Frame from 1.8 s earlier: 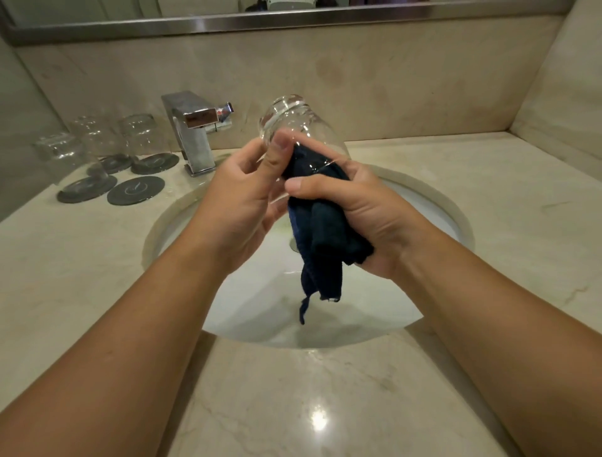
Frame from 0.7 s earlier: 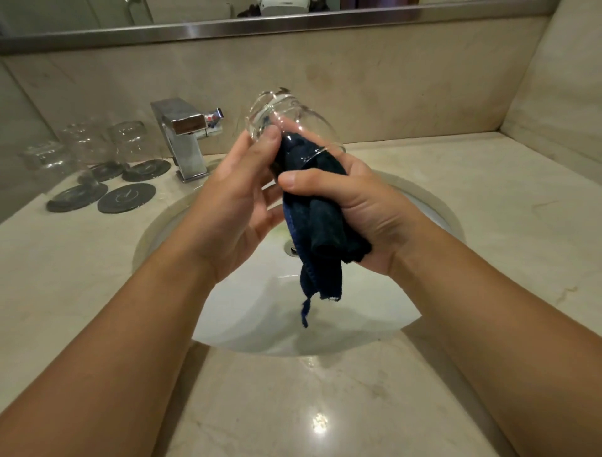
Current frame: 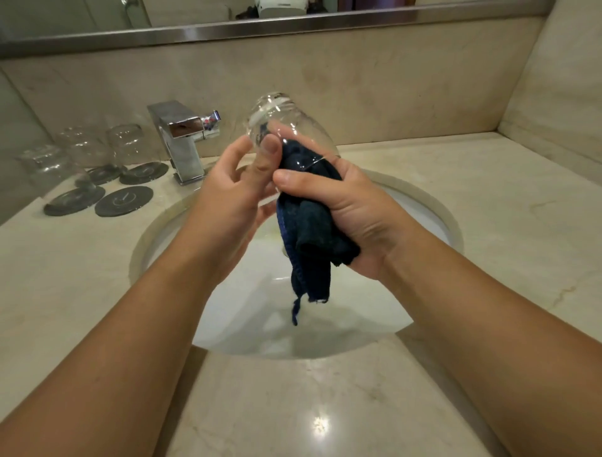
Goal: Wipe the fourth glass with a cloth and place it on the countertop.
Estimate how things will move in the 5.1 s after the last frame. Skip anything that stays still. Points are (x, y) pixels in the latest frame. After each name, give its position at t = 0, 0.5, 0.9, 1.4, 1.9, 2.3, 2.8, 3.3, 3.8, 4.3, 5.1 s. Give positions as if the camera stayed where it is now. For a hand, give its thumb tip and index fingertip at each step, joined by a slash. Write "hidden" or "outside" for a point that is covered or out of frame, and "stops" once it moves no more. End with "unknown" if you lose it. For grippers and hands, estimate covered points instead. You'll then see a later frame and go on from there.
clear drinking glass: (290, 138) (292, 139) (284, 145) (274, 140) (279, 139) (286, 142) (286, 147) (289, 139) (279, 154) (277, 149) (271, 140)
left hand: (284, 136)/(273, 142) (280, 154)/(292, 147) (278, 141)/(291, 155) (267, 132)/(279, 153) (280, 133)/(277, 157) (289, 154)/(287, 154) (279, 145)/(293, 162) (279, 150)/(287, 144) (280, 147)/(289, 163) (278, 137)/(293, 161) (279, 140)/(296, 161)
right hand: (272, 179)/(266, 134) (275, 191)/(267, 130) (273, 205)/(266, 147) (277, 196)/(265, 158) (280, 211)/(267, 140) (278, 214)/(258, 155) (280, 207)/(262, 160) (277, 202)/(266, 151) (268, 213)/(252, 168) (268, 203)/(247, 162) (263, 196)/(245, 169)

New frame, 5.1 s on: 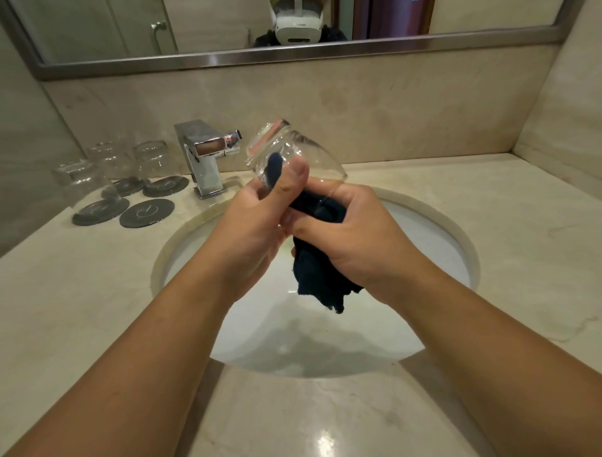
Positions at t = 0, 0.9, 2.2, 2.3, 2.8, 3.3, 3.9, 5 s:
dark blue cloth: (319, 243) (333, 249) (323, 247) (331, 243) (324, 240) (338, 232) (336, 244) (337, 236)
left hand: (303, 165)/(315, 182) (301, 173)/(308, 172) (305, 166)/(306, 175) (298, 170)/(306, 170) (300, 159)/(307, 172) (299, 177)/(307, 165) (294, 168)/(311, 176) (290, 155)/(320, 169)
right hand: (283, 216)/(268, 190) (289, 226)/(274, 170) (286, 213)/(282, 172) (291, 206)/(287, 161) (291, 206)/(286, 167) (311, 180)/(295, 159) (303, 180)/(282, 170) (312, 184)/(300, 175)

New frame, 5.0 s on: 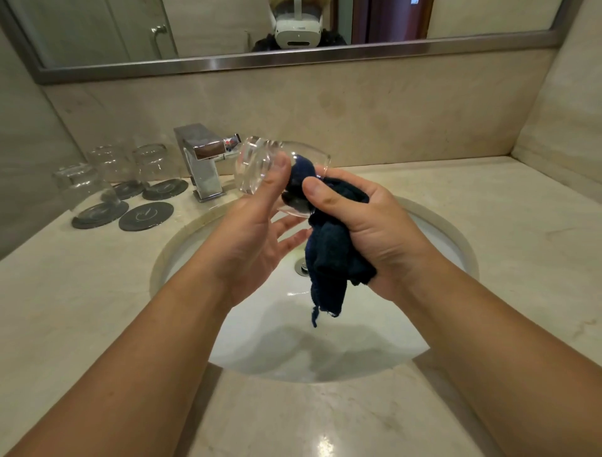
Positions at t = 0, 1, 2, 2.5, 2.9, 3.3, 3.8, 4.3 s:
clear drinking glass: (283, 173) (283, 169) (182, 195) (129, 191) (139, 193) (137, 193) stops
dark blue cloth: (335, 240) (328, 236) (290, 229) (249, 229) (252, 230) (253, 232) (324, 261) outside
left hand: (288, 159)/(318, 173) (292, 162)/(293, 167) (211, 199)/(166, 182) (152, 192)/(113, 180) (160, 194)/(121, 185) (150, 188)/(102, 169) (268, 245)/(271, 215) (572, 296)/(526, 232)
right hand: (310, 188)/(299, 179) (294, 201)/(302, 188) (264, 195)/(254, 184) (215, 199)/(205, 192) (221, 202)/(209, 196) (219, 205)/(208, 198) (282, 233)/(264, 210) (601, 278)/(572, 245)

